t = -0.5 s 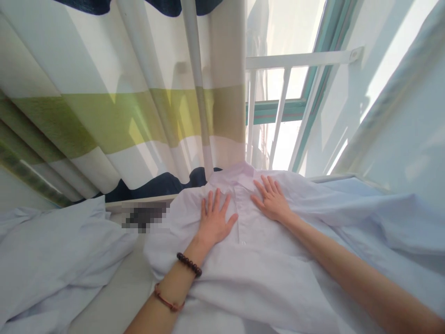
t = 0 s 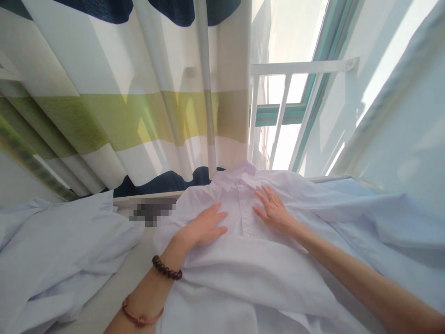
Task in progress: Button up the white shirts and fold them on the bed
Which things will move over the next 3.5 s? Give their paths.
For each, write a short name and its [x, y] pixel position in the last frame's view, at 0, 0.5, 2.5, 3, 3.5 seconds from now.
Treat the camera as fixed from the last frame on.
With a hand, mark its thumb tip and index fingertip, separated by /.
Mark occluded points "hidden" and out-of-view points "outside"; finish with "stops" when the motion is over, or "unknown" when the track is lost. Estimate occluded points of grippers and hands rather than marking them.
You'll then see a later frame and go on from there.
right hand: [256, 206]/[256, 195] [281, 267]/[285, 262] [284, 315]/[270, 306] unknown

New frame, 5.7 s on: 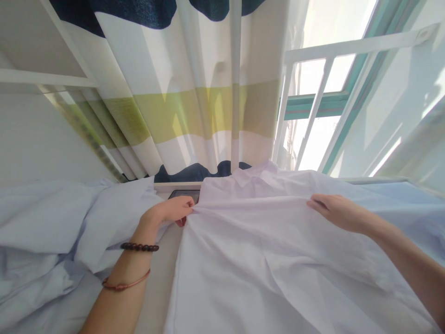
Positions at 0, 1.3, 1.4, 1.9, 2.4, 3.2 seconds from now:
right hand: [307, 205]/[319, 217] [320, 239]/[323, 239] [326, 241]/[327, 240] [338, 239]/[336, 238] stops

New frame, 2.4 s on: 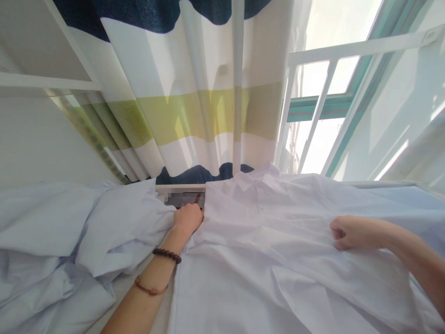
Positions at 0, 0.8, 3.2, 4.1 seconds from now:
black smartphone: [186, 199] [185, 201] [176, 202] [178, 199]
left hand: [208, 208]/[200, 216] [203, 212]/[191, 223] [171, 206]/[167, 223] [180, 230]/[183, 221]

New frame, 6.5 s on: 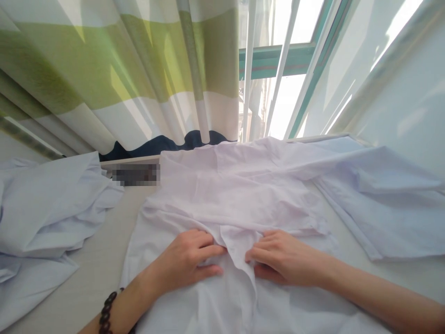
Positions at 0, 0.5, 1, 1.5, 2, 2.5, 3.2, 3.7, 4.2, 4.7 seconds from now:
white button-up shirt: [233, 241] [230, 236] [221, 224] [229, 264] [230, 252] [227, 242] [229, 238] [222, 228] [222, 230] [224, 235]
left hand: [222, 269]/[223, 255] [217, 234]/[212, 243] [209, 237]/[204, 253] [215, 247]/[210, 251] [208, 240]/[210, 242] [211, 230]/[215, 224] [212, 241]/[215, 217] [206, 190]/[200, 175] [208, 189]/[205, 175] [208, 208]/[208, 192]
right hand: [253, 270]/[249, 265] [249, 243]/[245, 250] [249, 249]/[243, 255] [250, 254]/[243, 252] [247, 251]/[243, 249] [231, 228]/[235, 222] [262, 228]/[253, 226] [240, 197]/[241, 183] [240, 192]/[241, 177] [257, 193]/[256, 183]

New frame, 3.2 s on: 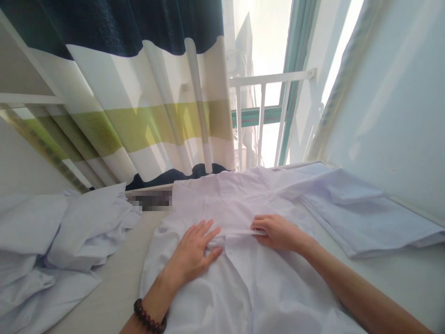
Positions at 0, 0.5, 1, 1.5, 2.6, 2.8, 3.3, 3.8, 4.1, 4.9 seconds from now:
white button-up shirt: [233, 246] [227, 242] [227, 246] [229, 248] [234, 258] [234, 258] [234, 255] [236, 257] [235, 262] [238, 266]
left hand: [219, 249]/[221, 229] [212, 209]/[208, 198] [214, 208]/[211, 198] [215, 224]/[214, 211] [215, 260]/[222, 249] [214, 253]/[217, 230] [214, 254]/[218, 230] [216, 260]/[222, 237] [214, 246]/[218, 229] outside/[227, 332]
right hand: [259, 236]/[252, 235] [240, 211]/[241, 202] [240, 209]/[240, 197] [253, 209]/[253, 202] [253, 255]/[253, 259] [249, 247]/[245, 237] [252, 243]/[245, 234] [259, 243]/[253, 219] [271, 295]/[254, 268] outside

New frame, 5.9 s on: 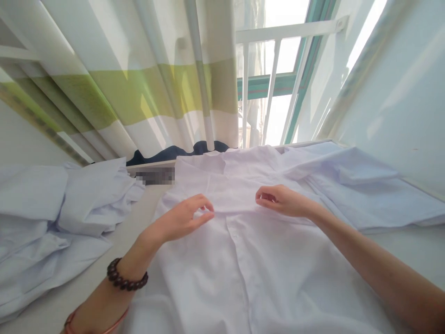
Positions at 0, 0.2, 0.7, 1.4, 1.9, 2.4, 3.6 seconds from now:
left hand: [214, 214]/[213, 213] [225, 196]/[223, 184] [224, 199]/[223, 187] [206, 180]/[213, 182] [222, 196]/[220, 187] [222, 200]/[220, 188] [218, 208]/[212, 222]
right hand: [258, 204]/[259, 209] [272, 177]/[273, 178] [319, 155]/[316, 150] [243, 208]/[242, 212] [278, 195]/[294, 194] [288, 172]/[296, 185] [254, 216]/[252, 210]

